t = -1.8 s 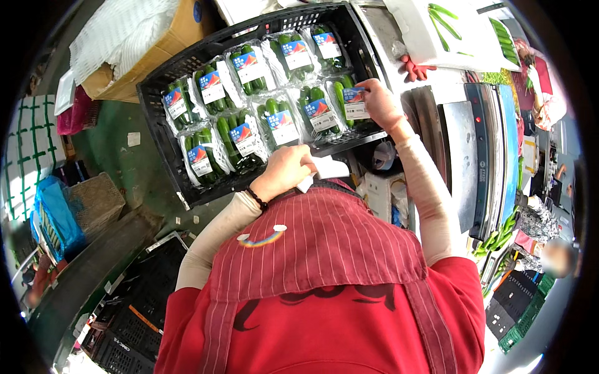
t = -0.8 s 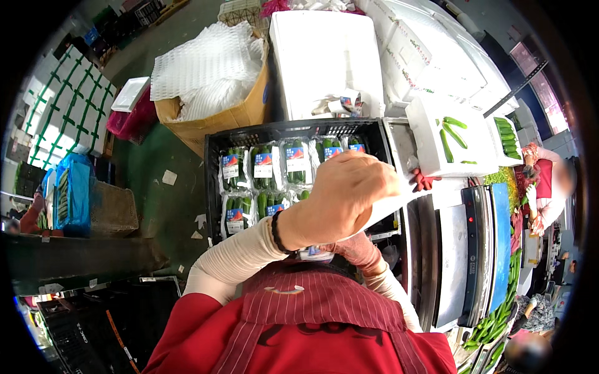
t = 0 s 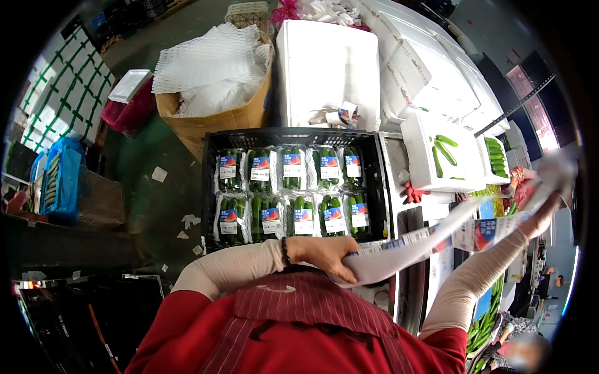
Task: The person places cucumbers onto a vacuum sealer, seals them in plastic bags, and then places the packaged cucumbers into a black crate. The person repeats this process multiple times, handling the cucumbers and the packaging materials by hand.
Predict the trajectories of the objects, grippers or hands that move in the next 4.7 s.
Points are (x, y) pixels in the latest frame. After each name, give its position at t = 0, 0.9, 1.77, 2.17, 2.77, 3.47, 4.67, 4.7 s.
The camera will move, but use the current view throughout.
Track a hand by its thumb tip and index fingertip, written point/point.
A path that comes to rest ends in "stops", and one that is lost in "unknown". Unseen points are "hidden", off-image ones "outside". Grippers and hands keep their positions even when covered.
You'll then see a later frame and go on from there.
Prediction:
strip of sticker labels: (440, 238) (372, 189) (413, 10) (349, 106) (322, 115) stops
white foam net sheet: (206, 59) (206, 59) (206, 59) (206, 59) (206, 59) (194, 58) (283, 195) (282, 196)
left hand: (353, 283)/(360, 277) (365, 173)/(362, 163) (249, 209)/(253, 217) (228, 203)/(234, 208) (172, 110)/(168, 104) (157, 90)/(158, 90) (226, 246)/(229, 247) (225, 245)/(228, 247)
right hand: (558, 185)/(556, 173) (359, 212)/(360, 197) (366, 22)/(370, 19) (330, 107)/(326, 105) (338, 144)/(334, 139) (288, 167)/(303, 155) (358, 222)/(364, 226) (358, 221)/(366, 227)

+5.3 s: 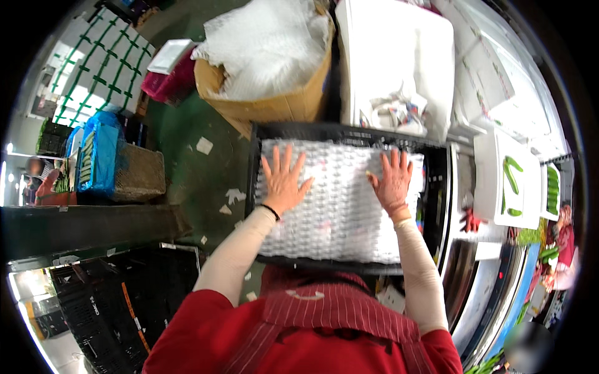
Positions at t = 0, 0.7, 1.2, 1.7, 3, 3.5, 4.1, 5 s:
white foam net sheet: (337, 201) (335, 198) (335, 198) (335, 198) (335, 198) (343, 204) stops
white foam net sheet: (257, 39) (257, 39) (260, 26) (351, 130) (395, 181) (159, 160) (196, 177) (195, 170)
left hand: (310, 179)/(303, 154) (286, 78)/(290, 73) (302, 34)/(300, 33) (372, 246)/(388, 237) (275, 144)/(273, 132) (183, 207)/(192, 200) (192, 207)/(203, 200) (272, 190)/(266, 184)
right hand: (371, 173)/(385, 155) (377, 219)/(389, 204) (362, 238)/(373, 226) (405, 210)/(403, 192) (441, 237)/(438, 229) (408, 212)/(423, 206) (420, 208)/(424, 202) (393, 188)/(405, 171)

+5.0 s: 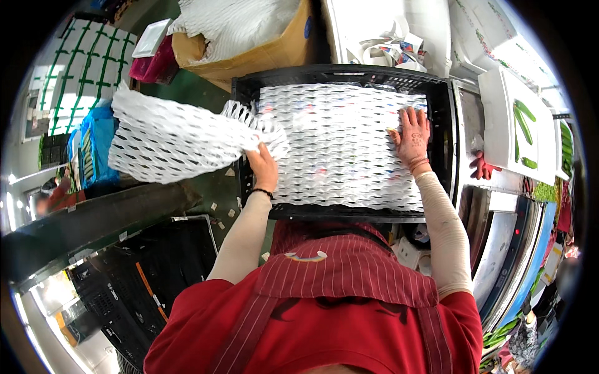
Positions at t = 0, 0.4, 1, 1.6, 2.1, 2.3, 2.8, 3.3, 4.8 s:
white foam net sheet: (342, 147) (413, 172) stops
white foam net sheet: (183, 138) (175, 151) (146, 111) (263, 0) outside outside stops
bundle of cucumbers on foam netting: hidden hidden hidden (433, 350) (433, 350) (433, 350) (428, 338) (429, 336) (526, 262)
left hand: (262, 144)/(256, 139) (266, 157)/(253, 151) (254, 48)/(257, 43) (248, 23)/(251, 31) outside (430, 51)/(433, 48) (466, 340)/(466, 338) (447, 328)/(441, 330) (540, 236)/(540, 229)
right hand: (393, 129)/(403, 110) (387, 170)/(402, 147) (354, 207)/(372, 175) (373, 237)/(394, 224) (402, 319)/(402, 314) (405, 348)/(398, 350) (409, 337)/(406, 336) (410, 340)/(407, 340) (537, 294)/(542, 296)

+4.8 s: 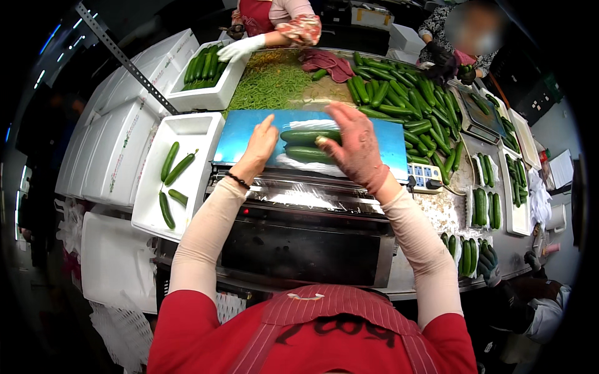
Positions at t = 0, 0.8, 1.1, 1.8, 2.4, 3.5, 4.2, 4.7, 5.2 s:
bundle of cucumbers on foam netting: (309, 145) (324, 148) (324, 146) (325, 145) (324, 147) (318, 144) (324, 144) (363, 203) (315, 254)
clear plastic wrap film: (304, 192) (304, 192) (304, 192) (304, 192) (304, 192) (323, 115) (325, 143) (367, 198) (323, 252)
left hand: (274, 128)/(274, 121) (302, 122)/(299, 117) (304, 121)/(304, 119) (235, 147)/(239, 144) (287, 145)/(287, 138) (267, 89)/(275, 87) (295, 120)/(296, 122) (328, 166)/(329, 170) (269, 239)/(268, 239)
right hand: (327, 131)/(337, 106) (334, 133)/(344, 121) (338, 129)/(340, 131) (405, 172)/(400, 161) (358, 148)/(361, 155) (387, 103)/(382, 92) (353, 149)/(353, 142) (411, 217)/(410, 208) (353, 237)/(340, 230)

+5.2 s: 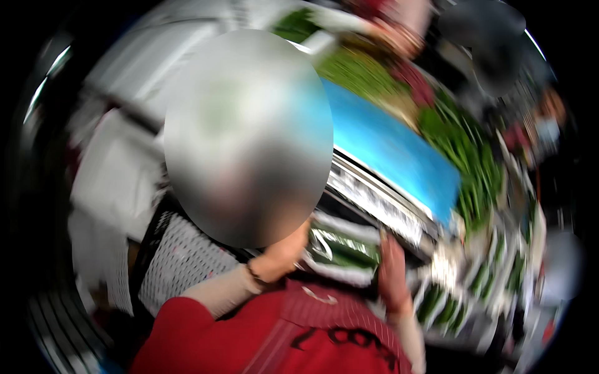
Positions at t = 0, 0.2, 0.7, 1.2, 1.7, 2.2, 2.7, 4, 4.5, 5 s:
bundle of cucumbers on foam netting: (343, 250) (391, 196) (396, 157) (405, 160) (405, 160) (405, 160) (401, 161) (228, 282) (191, 222) (194, 212)
clear plastic wrap film: (343, 250) (386, 184) (368, 198) (368, 198) (377, 201) (392, 162) (389, 168) hidden hidden hidden
left hand: (307, 215)/(308, 215) (367, 143)/(376, 138) (386, 121)/(385, 127) (312, 135)/(319, 128) (334, 159)/(333, 162) (382, 118)/(374, 118) (381, 120)/(381, 123) (257, 283)/(236, 225) (184, 198)/(170, 210) (181, 190)/(167, 207)
right hand: (384, 251)/(375, 238) (433, 200)/(430, 188) (430, 160)/(429, 165) (442, 229)/(451, 212) (422, 239)/(420, 230) (430, 154)/(429, 164) (427, 180)/(426, 175) (241, 238)/(244, 230) (246, 262)/(248, 252) (265, 258)/(270, 245)

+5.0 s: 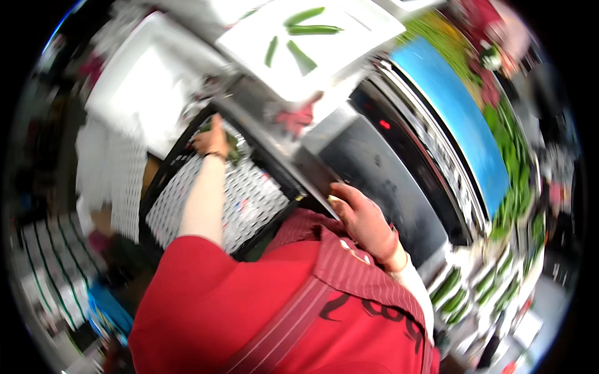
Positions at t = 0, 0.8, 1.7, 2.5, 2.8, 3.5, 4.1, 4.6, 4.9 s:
bundle of cucumbers on foam netting: (227, 142) hidden hidden hidden hidden hidden (300, 161) stops
bundle of cucumbers on foam netting: hidden (438, 270) (462, 270) (476, 140) (480, 143) (479, 139) (485, 144) stops
clear plastic wrap film: hidden hidden hidden (435, 168) (435, 168) (435, 168) (435, 168) (435, 160) (475, 169)
left hand: (217, 117)/(196, 134) (484, 227)/(486, 226) (474, 236)/(473, 240) (445, 105)/(448, 105) (444, 104)/(447, 107) (447, 109)/(449, 100) (435, 101)/(435, 90) (417, 118)/(425, 120) (459, 91)/(461, 94)
right hand: (334, 202)/(335, 188) (423, 291)/(422, 290) (450, 294)/(445, 291) (486, 163)/(480, 171) (502, 165)/(503, 165) (497, 142)/(498, 140) (501, 168)/(509, 161) (468, 206)/(468, 195) (516, 222)/(516, 214)

